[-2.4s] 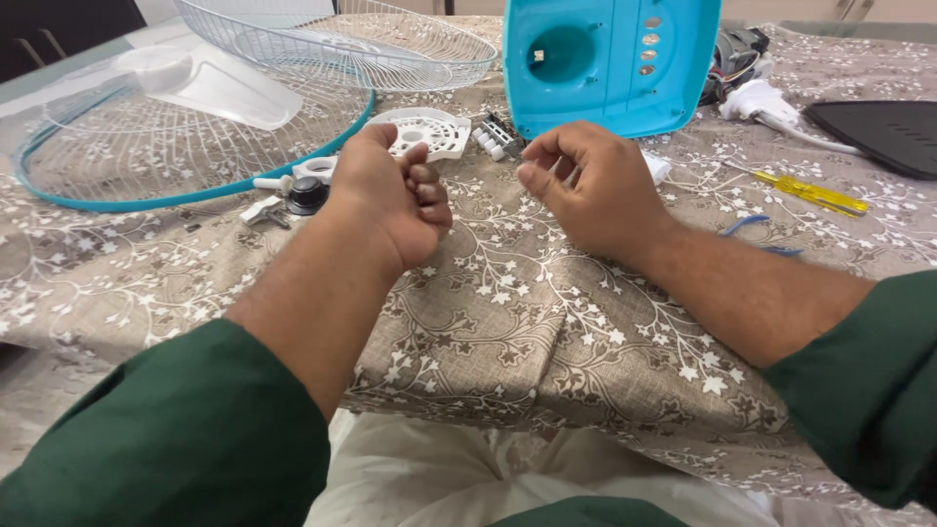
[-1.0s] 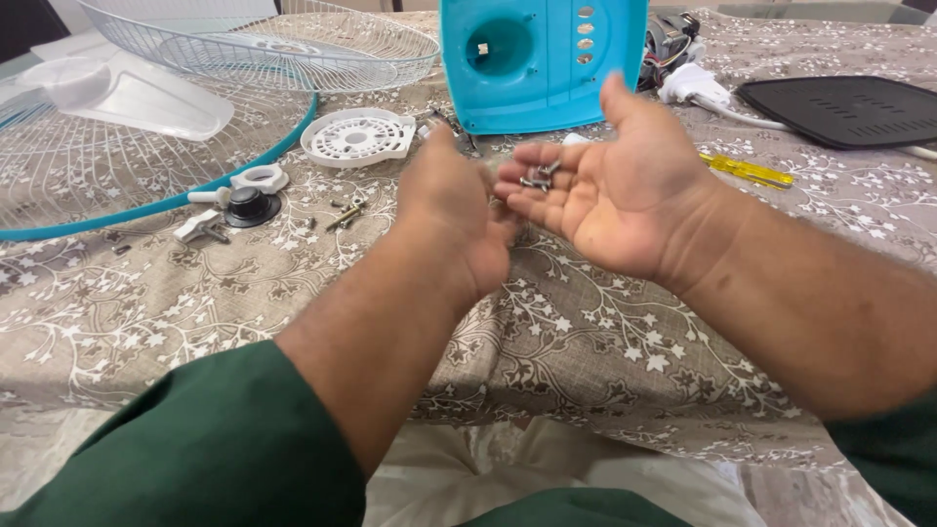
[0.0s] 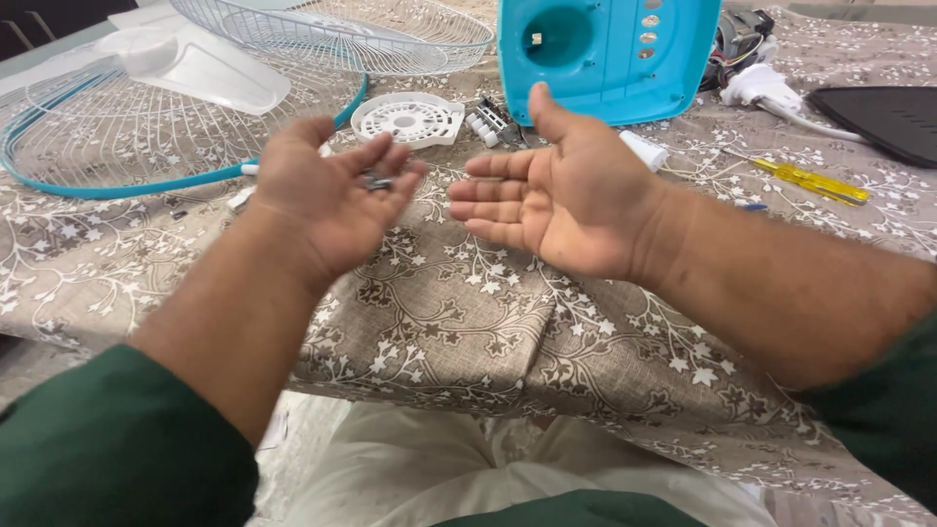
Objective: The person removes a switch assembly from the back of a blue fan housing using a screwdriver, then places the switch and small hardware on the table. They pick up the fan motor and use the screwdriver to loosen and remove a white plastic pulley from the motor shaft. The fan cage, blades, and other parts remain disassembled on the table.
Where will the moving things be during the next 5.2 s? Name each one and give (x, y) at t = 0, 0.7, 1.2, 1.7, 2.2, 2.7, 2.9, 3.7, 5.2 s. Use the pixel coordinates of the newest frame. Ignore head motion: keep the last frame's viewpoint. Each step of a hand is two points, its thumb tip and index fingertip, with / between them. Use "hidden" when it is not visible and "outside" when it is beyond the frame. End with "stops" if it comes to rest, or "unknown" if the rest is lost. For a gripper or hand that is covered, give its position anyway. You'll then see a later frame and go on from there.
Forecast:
bunch of silver screws: (378, 181) (655, 179) hidden hidden hidden hidden hidden hidden hidden
bunch of small dark screws and nuts: (396, 190) (396, 190) (396, 190) (396, 190) (396, 190) (396, 190) (396, 190) (396, 190) (452, 212)
blue-handled pliers: (753, 208) (753, 208) (753, 208) (753, 208) (776, 210) (802, 216) (812, 219) (848, 228) (848, 228)
left hand: (327, 131)/(390, 144) (680, 80)/(618, 64) (598, 235)/(542, 173) (581, 238)/(532, 172) (561, 256)/(521, 182) (556, 258)/(518, 178) (475, 225)/(444, 182) (344, 194)/(326, 188) (187, 212)/(168, 212)
right hand: (543, 92)/(469, 174) (679, 116)/(620, 138) (847, 221)/(912, 205) (835, 219)/(864, 169) (772, 244)/(804, 213) (758, 213)/(788, 178) (642, 213)/(660, 186) (482, 228)/(495, 222) (501, 119)/(421, 191)

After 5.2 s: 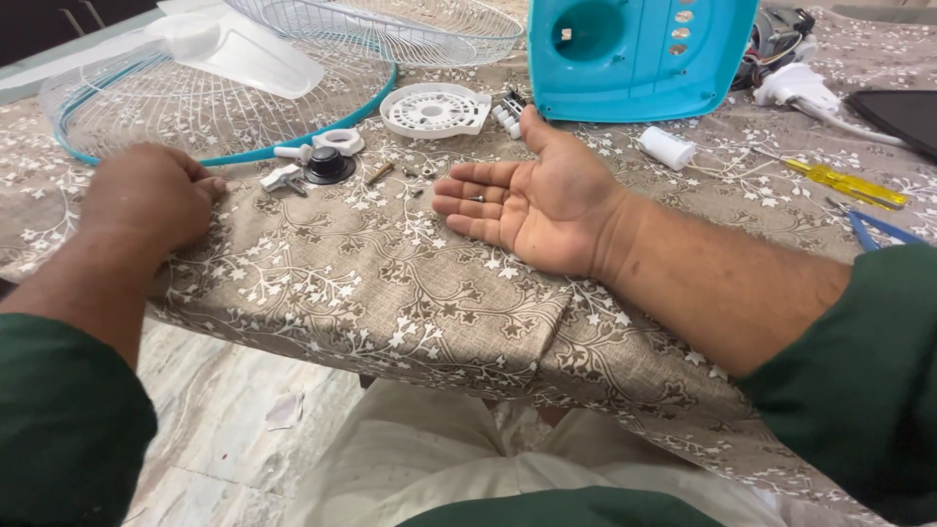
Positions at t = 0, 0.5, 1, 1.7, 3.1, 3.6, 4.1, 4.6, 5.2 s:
bunch of small dark screws and nuts: (479, 198) (481, 203) (539, 196) (548, 197) (569, 203) (557, 202) (544, 206) (560, 210) hidden
left hand: (223, 187)/(205, 187) (434, 189)/(431, 179) (424, 201)/(407, 179) (550, 174)/(543, 160) (410, 184)/(420, 173) (501, 155)/(491, 132) (418, 178)/(406, 175) (556, 157)/(543, 154) (583, 185)/(566, 172)
right hand: (534, 106)/(451, 175) (525, 105)/(449, 181) (589, 97)/(506, 180) (608, 102)/(517, 177) (620, 109)/(539, 181) (610, 107)/(528, 181) (595, 107)/(510, 181) (601, 123)/(535, 182) outside

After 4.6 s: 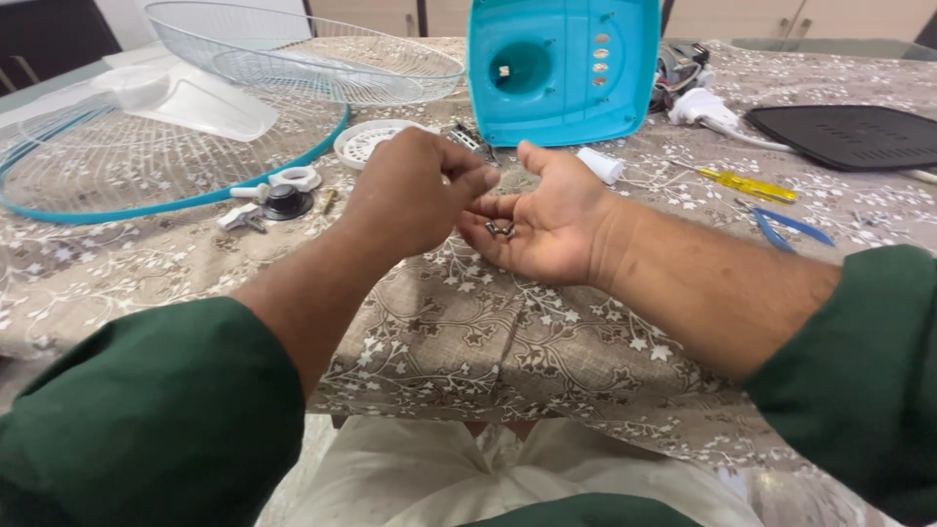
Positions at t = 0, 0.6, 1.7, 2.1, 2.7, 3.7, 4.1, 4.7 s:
bunch of small dark screws and nuts: (499, 228) hidden (861, 192) (862, 190) stops
blue-handled pliers: (782, 225) (782, 225) (782, 225) (772, 210) outside hidden hidden hidden
left hand: (484, 181)/(473, 179) (513, 204)/(499, 193) (477, 189)/(465, 191) (478, 188)/(466, 192) (479, 193)/(465, 194) (355, 214)/(335, 189) (288, 233)/(231, 204) (250, 233)/(232, 195)
right hand: (524, 148)/(470, 204) (844, 250)/(835, 240) (867, 190)/(859, 178) (754, 238)/(791, 211) (925, 216)/outside (532, 224)/(532, 180) (442, 229)/(442, 185) (398, 213)/(389, 213)

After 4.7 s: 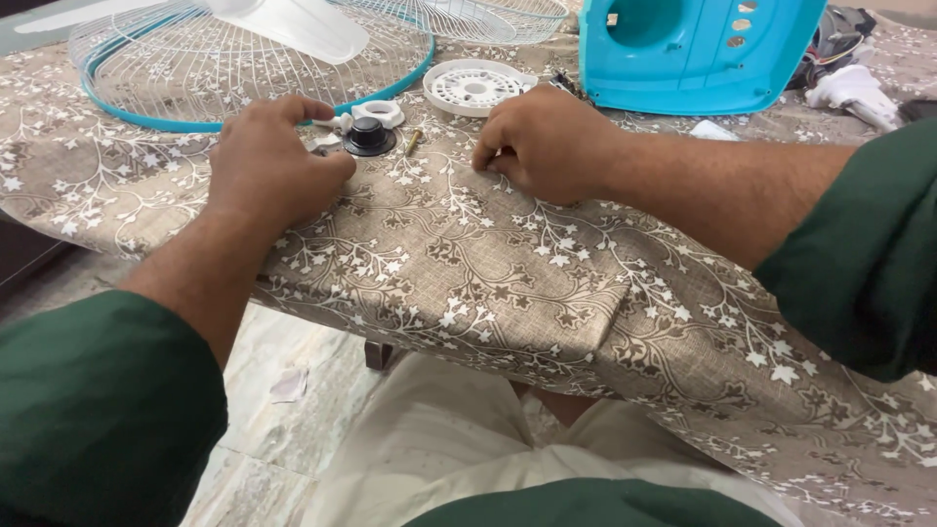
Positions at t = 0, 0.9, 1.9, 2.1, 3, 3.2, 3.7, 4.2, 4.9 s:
brass metal pin: (413, 142) (418, 143) (494, 136) (526, 124) outside outside hidden hidden outside
white plastic bracket with metal link: (324, 142) hidden (331, 144) (336, 138) (901, 191) outside outside outside outside
left hand: (339, 165)/(325, 122) (406, 150)/(376, 142) (350, 165)/(326, 138) (359, 159)/(330, 132) (875, 222)/(836, 193) (899, 249)/(861, 225) outside (885, 264)/(871, 174) (762, 246)/(715, 208)
right hand: (495, 168)/(484, 167) (512, 140)/(493, 145) (515, 131)/(500, 134) (545, 121)/(535, 129) outside outside outside outside outside

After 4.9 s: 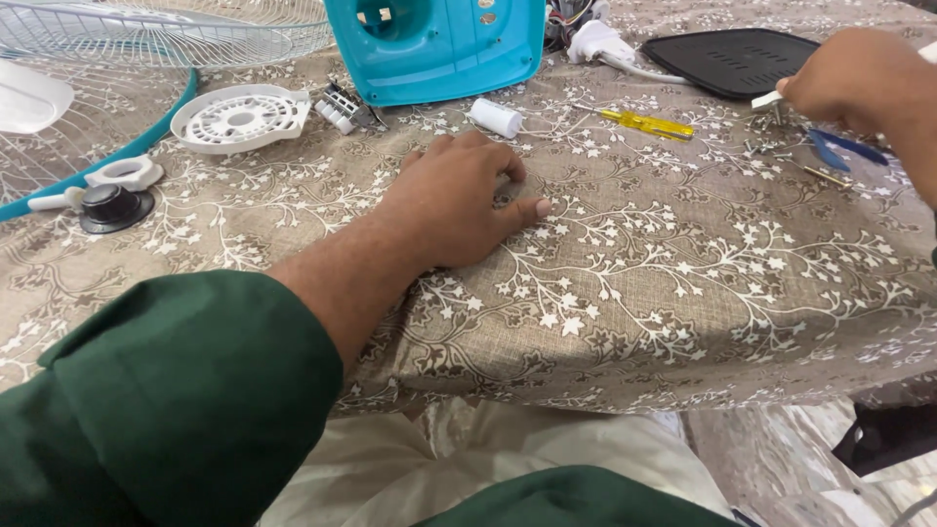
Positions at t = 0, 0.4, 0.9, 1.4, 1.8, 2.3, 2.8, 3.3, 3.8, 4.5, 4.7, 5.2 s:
white plastic stem knob: (57, 201) (57, 201) (57, 201) (57, 201) (57, 201) (57, 201) (44, 217) (28, 228) (127, 222) (303, 212) (318, 208) (649, 109)
left hand: (546, 216)/(506, 188) (543, 218)/(506, 186) (540, 217)/(511, 184) (485, 245)/(470, 179) (353, 251)/(326, 190) (226, 274)/(226, 250) (94, 243)/(57, 197) (41, 238)/(45, 210) (253, 190)/(247, 156) (234, 199)/(210, 188) (303, 201)/(281, 188) (411, 183)/(390, 172)
right hand: (782, 89)/(831, 116) (810, 108)/(793, 106) (795, 157)/(785, 133) (675, 148)/(684, 128) (512, 255)/(489, 177) (470, 258)/(442, 198) (313, 249)/(298, 200) (299, 268)/(294, 223) (315, 240)/(293, 157) (330, 212)/(337, 200) (347, 212)/(350, 196) (659, 126)/(667, 104)

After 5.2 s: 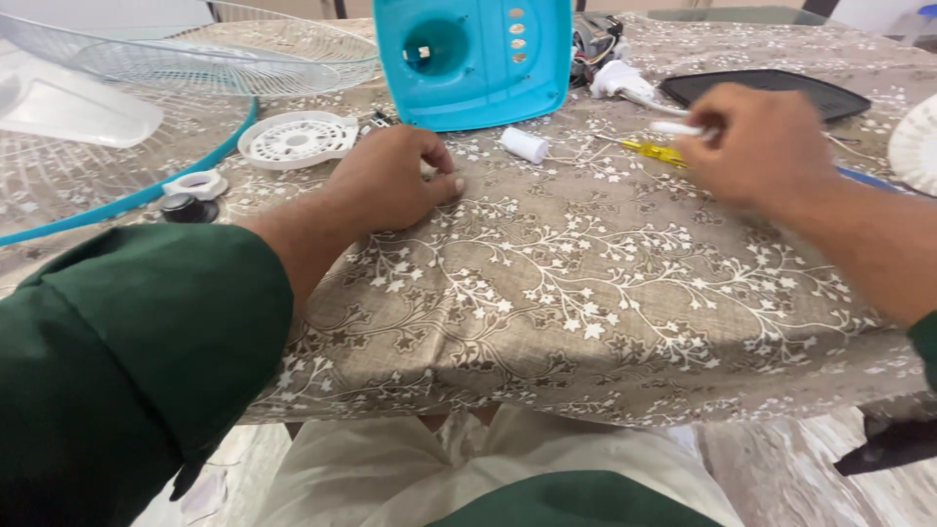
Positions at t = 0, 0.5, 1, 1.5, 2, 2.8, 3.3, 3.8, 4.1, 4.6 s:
white plastic stem knob: (679, 129) (722, 132) (771, 136) (825, 140) (825, 140) (825, 140) (825, 140) hidden hidden hidden
blue plastic fan housing: (473, 51) (473, 51) (473, 51) (478, 52) (461, 21) (789, 9) (786, 36) (695, 47) stops
fan motor with white mount: (600, 53) (600, 53) (600, 53) (600, 53) (600, 53) (600, 53) (600, 53) (600, 53) (600, 53) (577, 61)
left hand: (458, 190)/(440, 180) (457, 188)/(439, 185) (450, 174)/(436, 165) (413, 77)/(365, 29) (374, 29)/(367, 32) (477, 101)/(461, 96) (457, 150)/(448, 150) (453, 142)/(443, 145) stops
right hand: (688, 145)/(696, 126) (809, 141)/(829, 135) (713, 106)/(736, 98) (530, 176)/(510, 112) (546, 147)/(564, 101) outside/(863, 7) (805, 62)/(843, 63) unknown

